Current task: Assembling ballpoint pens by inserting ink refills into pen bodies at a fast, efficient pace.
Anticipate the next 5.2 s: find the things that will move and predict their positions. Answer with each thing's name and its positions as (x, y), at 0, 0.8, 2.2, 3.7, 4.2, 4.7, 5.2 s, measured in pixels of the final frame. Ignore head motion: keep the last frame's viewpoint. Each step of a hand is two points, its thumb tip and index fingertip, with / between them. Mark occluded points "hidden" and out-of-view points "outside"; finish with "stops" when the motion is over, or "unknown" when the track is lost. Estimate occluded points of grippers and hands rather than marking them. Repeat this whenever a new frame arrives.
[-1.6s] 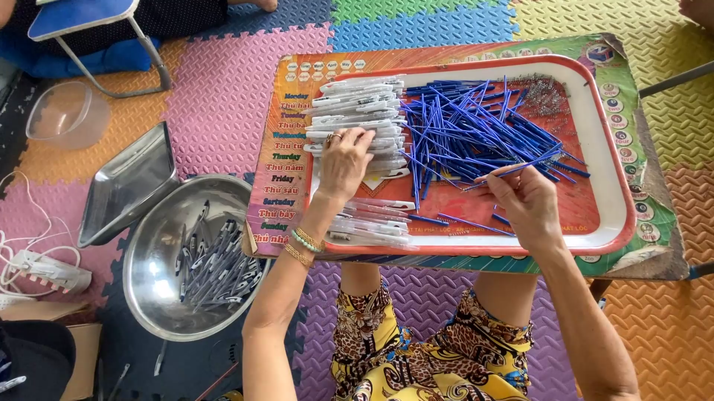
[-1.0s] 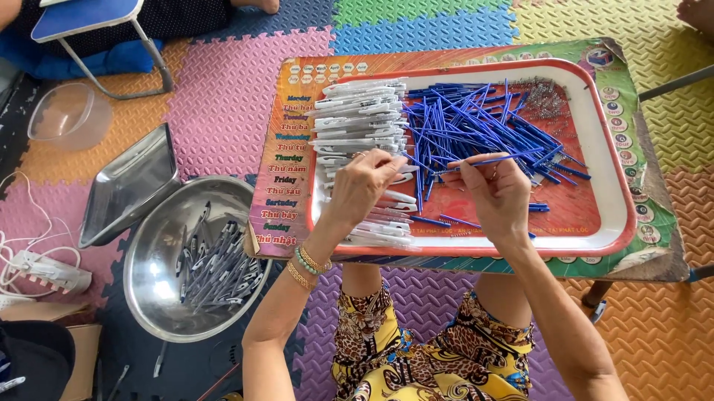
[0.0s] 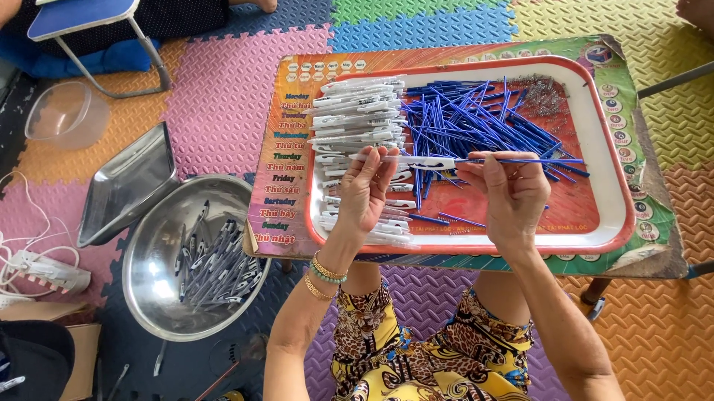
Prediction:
white pen barrel: (402, 160) (425, 172) (437, 199) (436, 198) (436, 203) (434, 203) (426, 202)
thin blue ink refill: (519, 162) (489, 160) hidden hidden hidden hidden hidden
dark blue pen plunger tube: hidden hidden (533, 176) (489, 181) (477, 191) (470, 192) (486, 185)
left hand: (370, 155)/(370, 148) (389, 177)/(385, 170) (450, 211)/(460, 185) (448, 205)/(455, 187) (446, 209)/(452, 191) (443, 210)/(449, 190) (438, 212)/(442, 188)
right hand: (494, 159)/(496, 155) (482, 164)/(484, 151) (513, 194)/(514, 182) (491, 182)/(506, 168) (480, 191)/(481, 183) (471, 190)/(467, 185) (518, 179)/(525, 179)

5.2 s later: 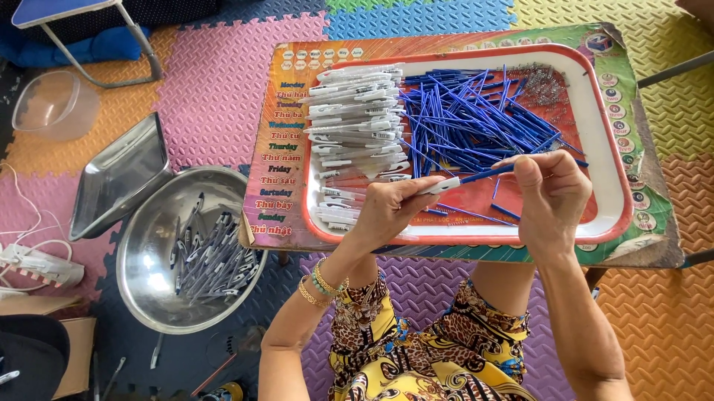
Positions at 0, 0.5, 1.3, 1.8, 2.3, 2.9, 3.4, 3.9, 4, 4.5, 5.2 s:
white pen barrel: (424, 192) (421, 192) (429, 196) (340, 179) (183, 217) hidden hidden hidden hidden hidden hidden
dark blue pen plunger tube: (486, 174) (481, 174) (473, 182) (368, 168) (193, 195) hidden hidden hidden hidden hidden hidden
thin blue ink refill: (474, 215) (474, 215) (474, 215) (474, 215) (466, 206) (511, 184) (512, 193) (509, 194) (507, 193) (502, 191) (499, 160)
left hand: (436, 201)/(441, 177) (432, 197)/(440, 181) (435, 203)/(443, 184) (348, 188)/(352, 171) (189, 216)/(184, 206) (445, 212)/(444, 198) (448, 203)/(446, 199) (451, 205)/(451, 202) (456, 206)/(456, 201) (381, 154)/(383, 137) (410, 173)/(414, 161)
right hand: (519, 167)/(527, 167) (511, 162)/(512, 153) (478, 182)/(488, 174) (486, 185)/(479, 175) (481, 213)/(481, 201) (501, 187)/(506, 181) (508, 193)/(515, 189) (506, 192)/(515, 190) (506, 193)/(514, 189) (502, 190)/(512, 187) (499, 158)/(510, 156)

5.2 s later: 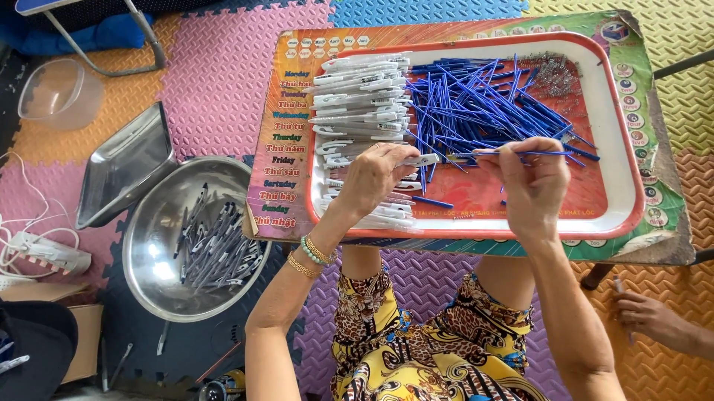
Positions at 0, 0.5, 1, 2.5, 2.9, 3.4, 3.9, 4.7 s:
thin blue ink refill: (508, 154) (492, 156) hidden hidden hidden hidden hidden hidden
white pen barrel: (402, 163) (422, 171) (410, 155) (448, 184) (446, 186) (443, 187) (438, 184) (447, 187)
left hand: (416, 166)/(420, 154) (432, 176)/(438, 163) (416, 158)/(423, 138) (456, 195)/(470, 169) (455, 198)/(468, 173) (450, 202)/(461, 177) (444, 196)/(455, 174) (453, 201)/(465, 176)
right hand: (507, 151)/(518, 150) (471, 163)/(480, 155) (498, 200)/(491, 179) (508, 184)/(518, 171) (516, 174)/(516, 169) (501, 177)/(513, 162) (500, 177)/(508, 161) (500, 182)/(507, 165)

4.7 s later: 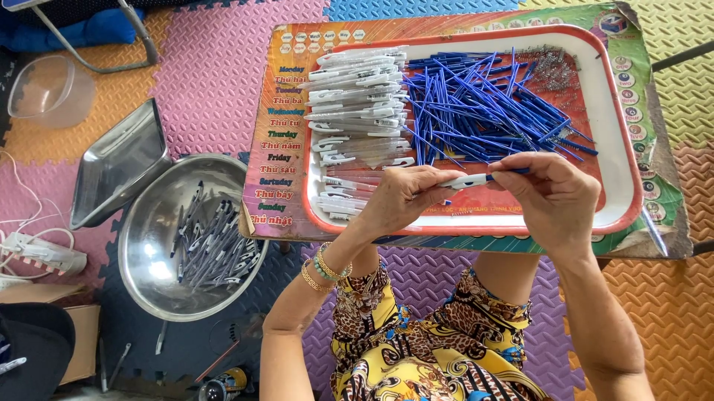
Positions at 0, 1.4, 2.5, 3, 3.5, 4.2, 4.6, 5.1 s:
thin blue ink refill: hidden (503, 170) (503, 170) (517, 165) (599, 152) (606, 165) (620, 175) (622, 165)
left hand: (452, 199)/(464, 174) (212, 240)/(171, 220) (223, 215)/(190, 183) (390, 179)/(393, 165) (425, 175)/(435, 157) (458, 146)/(466, 138) (529, 156)/(530, 151) (519, 153)/(520, 151)
right hand: (500, 179)/(506, 163) (644, 228)/(654, 210) (514, 177)/(511, 160) (517, 179)/(511, 168) (625, 145)/(632, 144) (630, 153)/(638, 154) (646, 164)/(656, 164) (652, 157)/(659, 161)

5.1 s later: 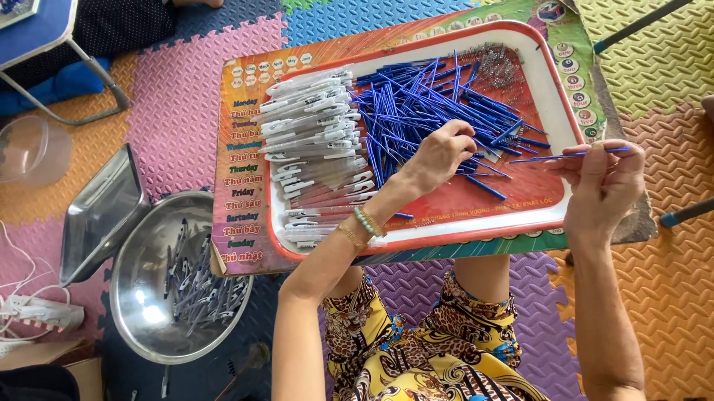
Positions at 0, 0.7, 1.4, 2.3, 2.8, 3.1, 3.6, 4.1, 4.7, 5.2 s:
thin blue ink refill: (571, 156) (535, 159) (513, 168) (465, 161) (446, 163) (437, 169) (432, 162) hidden hidden hidden
white pen barrel: hidden hidden hidden (288, 145) (329, 161) (344, 164) (363, 181) (357, 189) (372, 203) (369, 207)
dark blue pen plunger tube: (403, 216) (403, 216) (403, 216) (403, 216) (403, 216) (403, 216) (403, 216) (393, 215) (439, 172) (423, 174)
left hand: (472, 153)/(473, 151) (452, 171)/(457, 167) (335, 174)/(337, 157) (310, 146)/(306, 135) (295, 156)/(293, 149) (308, 160)/(307, 153) (371, 203)/(351, 170) (369, 194)/(369, 173) (383, 206)/(389, 184) (378, 209)/(389, 182)
right hand: (595, 147)/(603, 151) (562, 155)/(570, 155) (518, 171)/(525, 166) (469, 160)/(474, 154) (449, 166)/(452, 158) (427, 170)/(429, 166) (403, 162)/(416, 163) (404, 221)/(401, 205) (448, 170)/(439, 167) (424, 174)/(419, 165)

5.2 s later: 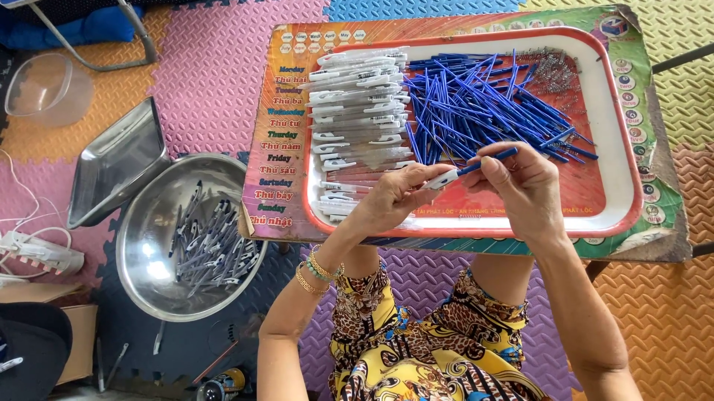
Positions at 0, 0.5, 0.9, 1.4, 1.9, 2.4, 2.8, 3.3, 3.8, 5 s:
white pen barrel: (424, 187) (424, 189) (419, 190) (422, 189) (424, 188) (430, 184) (432, 185) (430, 208) (428, 207) (428, 198)
dark blue pen plunger tube: (488, 160) (490, 168) (486, 168) (480, 170) (477, 173) (467, 169) (469, 173) (474, 182) (466, 174) (464, 177)
left hand: (433, 190)/(448, 165) (432, 193)/(450, 168) (430, 196)/(447, 170) (430, 195)/(444, 172) (431, 195)/(443, 176) (438, 191)/(448, 167) (440, 194)/(450, 169) (440, 195)/(458, 185) (437, 189)/(454, 181) (430, 189)/(447, 181)
right hand: (488, 160)/(483, 152) (494, 165)/(498, 150) (494, 166)/(493, 151) (488, 169)/(486, 155) (477, 170)/(475, 163) (468, 180)/(464, 160) (471, 173)/(468, 168) (485, 171)/(480, 175) (480, 175)/(468, 167) (467, 178)/(459, 178)

